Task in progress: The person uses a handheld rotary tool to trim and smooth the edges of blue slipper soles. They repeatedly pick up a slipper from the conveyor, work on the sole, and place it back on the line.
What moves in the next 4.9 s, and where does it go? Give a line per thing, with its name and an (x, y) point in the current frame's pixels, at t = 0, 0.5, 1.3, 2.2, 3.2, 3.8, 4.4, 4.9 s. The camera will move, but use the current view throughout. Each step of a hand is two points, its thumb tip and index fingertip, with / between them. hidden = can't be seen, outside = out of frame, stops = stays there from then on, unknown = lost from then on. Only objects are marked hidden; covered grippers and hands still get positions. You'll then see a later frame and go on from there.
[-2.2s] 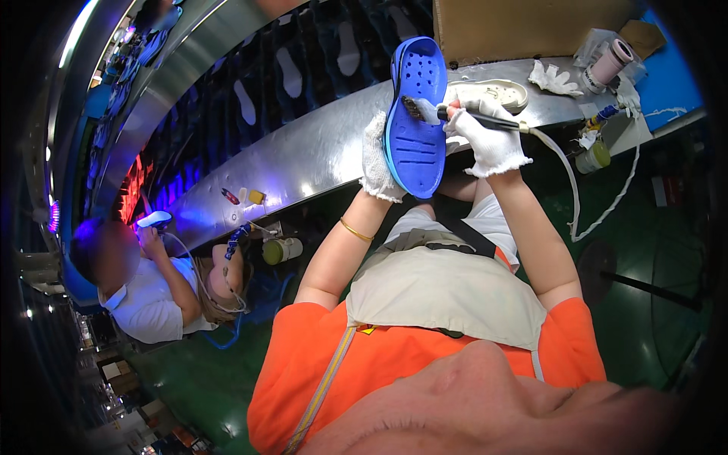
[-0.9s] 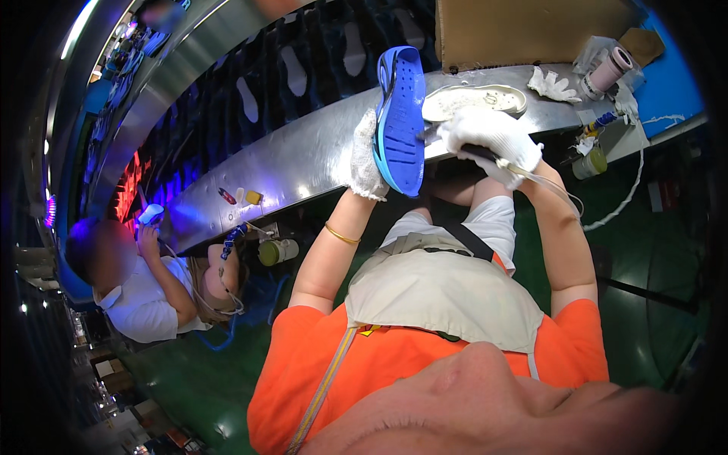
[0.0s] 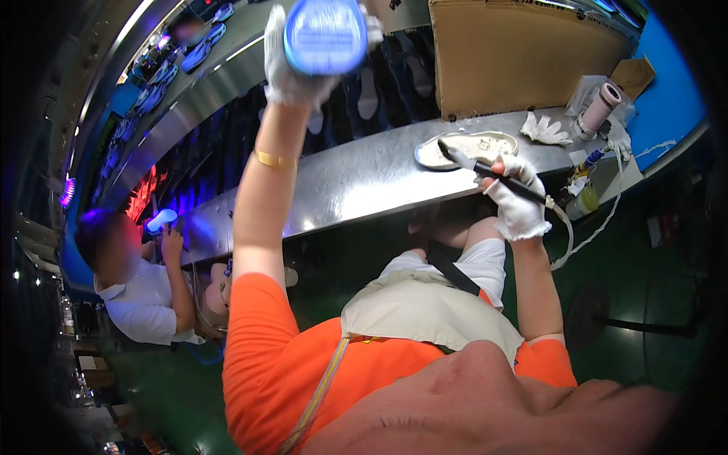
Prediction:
black-handled brush tool with hose: (491, 174) (472, 171) (455, 179) (465, 181) (437, 222) (443, 188) (445, 227) (432, 226)
blue slipper sole: (325, 34) (336, 9) outside hidden hidden hidden hidden hidden
blue slipper sole: hidden hidden (207, 61) (308, 152) (399, 201) (411, 213) (400, 228) (389, 188)
left hand: (275, 13)/(352, 3) (236, 33)/(224, 19) (205, 81)/(188, 87) (264, 160)/(324, 122) (349, 168)/(403, 160) (369, 180)/(409, 167) (355, 190)/(413, 189) (345, 181)/(409, 169)
right hand: (485, 184)/(495, 171) (467, 180)/(475, 166) (446, 188)/(448, 175) (458, 185)/(461, 166) (431, 226)/(427, 221) (427, 195)/(429, 178) (434, 234)/(433, 221) (417, 228)/(420, 220)

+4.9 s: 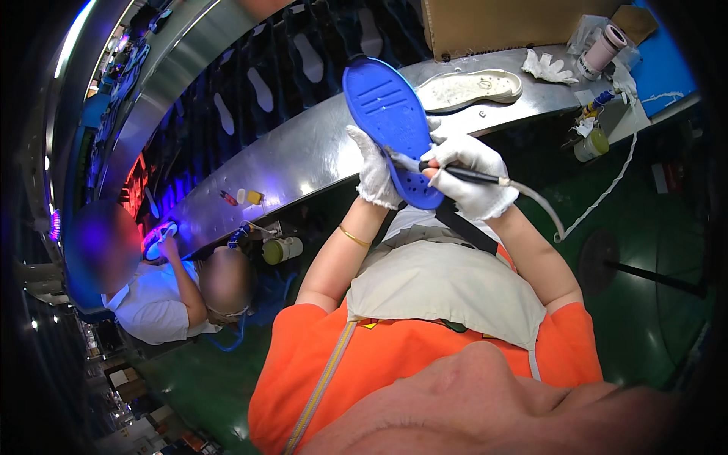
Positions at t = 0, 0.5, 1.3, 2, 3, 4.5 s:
black-handled brush tool with hose: (446, 169) (438, 171) (460, 164) (466, 146) (481, 111) (466, 130)
blue slipper sole: (392, 131) (343, 124) (405, 99) (417, 105) (423, 144) (415, 71)
left hand: (342, 129)/(413, 109) (291, 146)/(368, 92) (355, 92)/(425, 89) (415, 63)/(438, 90) (392, 112)/(445, 111) (366, 84)/(420, 67)
right hand: (430, 173)/(433, 164) (423, 175)/(422, 170) (449, 175)/(448, 168) (457, 157)/(455, 152) (463, 113)/(467, 106) (451, 135)/(452, 127)

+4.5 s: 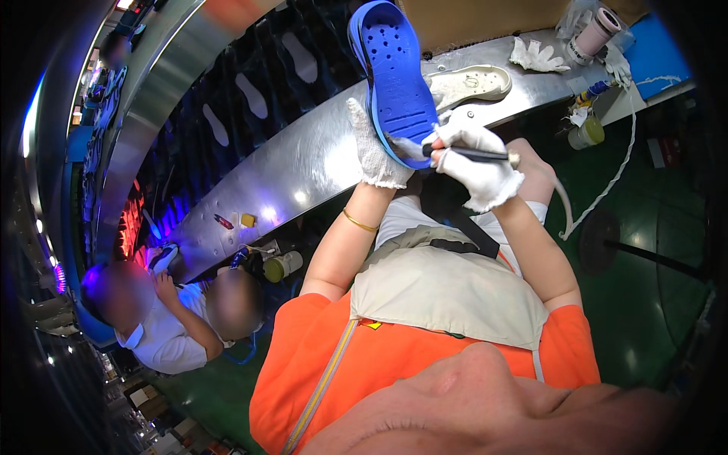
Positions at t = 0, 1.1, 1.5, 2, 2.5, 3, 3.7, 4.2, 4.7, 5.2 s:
black-handled brush tool with hose: (453, 151) (460, 153) (452, 150) (473, 141) (444, 156) (437, 168) (462, 107) (456, 136) (479, 131) (482, 122)
blue slipper sole: (395, 85) (410, 74) (432, 104) (430, 127) (398, 85) (402, 98) (423, 117) (404, 108) (365, 76) outside
left hand: (344, 107)/(400, 79) (353, 66)/(420, 62) (406, 76)/(433, 85) (425, 96)/(441, 110) (353, 85)/(408, 77) (367, 105)/(406, 93) (390, 117)/(430, 103) (370, 109)/(414, 100) (311, 78)/(370, 66) outside
right hand: (437, 158)/(437, 150) (449, 163)/(447, 150) (441, 168)/(436, 159) (466, 158)/(457, 150) (435, 165)/(432, 158) (423, 171)/(423, 161) (445, 101)/(447, 95) (447, 141)/(446, 128) (474, 133)/(474, 128) (473, 137)/(479, 124)

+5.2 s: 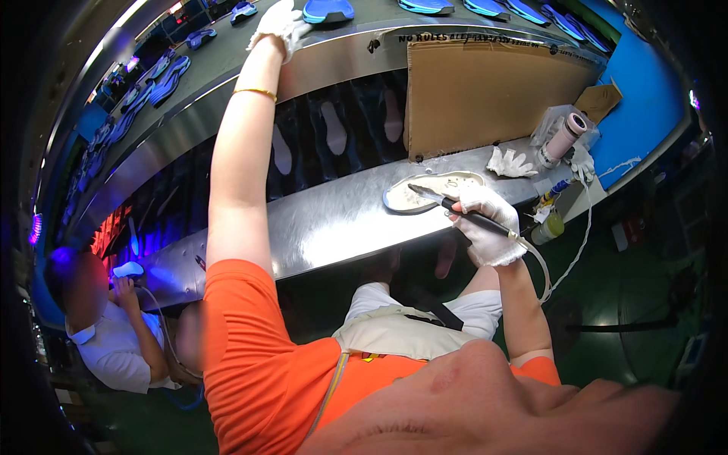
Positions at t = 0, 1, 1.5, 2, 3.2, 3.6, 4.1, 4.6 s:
black-handled brush tool with hose: (464, 210) (447, 220) (454, 217) (472, 221) (444, 217) (445, 224) (426, 267) (445, 251)
blue slipper sole: hidden (175, 73) (197, 78) (286, 150) (412, 245) (412, 243) (399, 252) (402, 228)
left hand: (299, 1)/outside (192, 74)/(176, 78) (190, 57)/(187, 61) (271, 126)/(293, 124) (370, 211)/(413, 202) (372, 213)/(409, 202) (365, 208)/(409, 211) (364, 216)/(416, 216)
right hand: (455, 222)/(461, 211) (441, 227)/(441, 220) (447, 225)/(448, 214) (464, 221)/(466, 207) (431, 221)/(436, 213) (428, 230)/(431, 218) (421, 270)/(421, 262) (431, 255)/(436, 250)

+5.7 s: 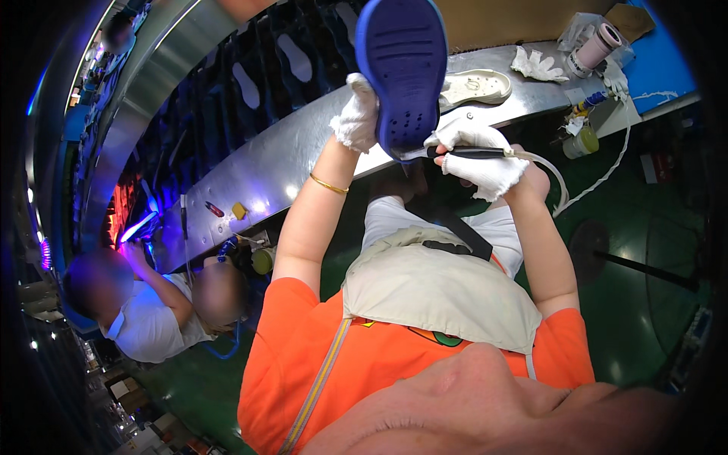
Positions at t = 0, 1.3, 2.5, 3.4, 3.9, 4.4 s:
black-handled brush tool with hose: (455, 151) (469, 131) (453, 155) (457, 148) (447, 159) (454, 169)
blue slipper sole: (404, 75) (386, 82) (409, 122) (401, 91) (400, 81) (401, 72)
left hand: (347, 84)/(428, 67) (365, 48)/(401, 66) (365, 99)/(415, 92) (352, 107)/(405, 89) (348, 90)/(399, 71) (345, 75)/(410, 63)
right hand: (443, 164)/(442, 154) (462, 139)/(459, 131) (437, 162)/(439, 147) (440, 155)/(438, 146) (439, 163)/(437, 156) (444, 172)/(443, 163)

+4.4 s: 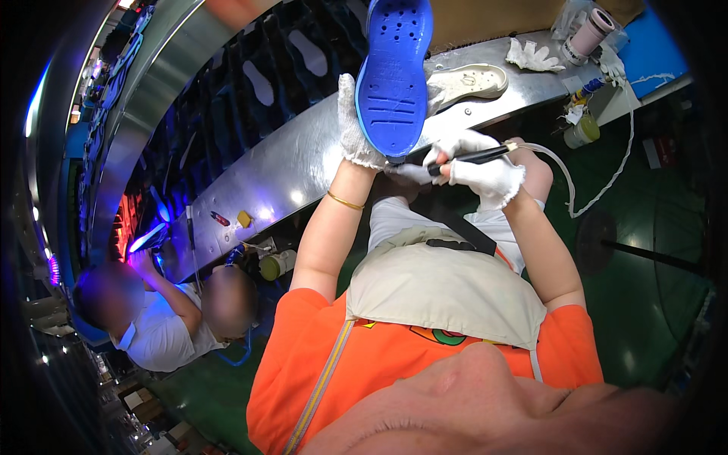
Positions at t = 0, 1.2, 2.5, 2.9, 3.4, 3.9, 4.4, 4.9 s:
black-handled brush tool with hose: (453, 164) (473, 133) (468, 103) (464, 117) (485, 154) (446, 183) (472, 136) (498, 124)
blue slipper sole: (394, 72) (436, 118) (424, 107) (422, 109) (410, 107) (400, 103) (409, 113) (398, 93)
left hand: (339, 78)/(402, 62) (424, 85)/(444, 93) (398, 101)/(430, 89) (381, 102)/(432, 94) (377, 99)/(416, 92) (360, 100)/(409, 87) (379, 93)/(419, 93) (356, 73)/(401, 71)
right hand: (443, 168)/(441, 159) (467, 149)/(461, 141) (458, 99)/(457, 94) (454, 119)/(456, 109) (476, 148)/(475, 143) (442, 189)/(441, 177) (469, 139)/(468, 129) (505, 125)/(505, 114)

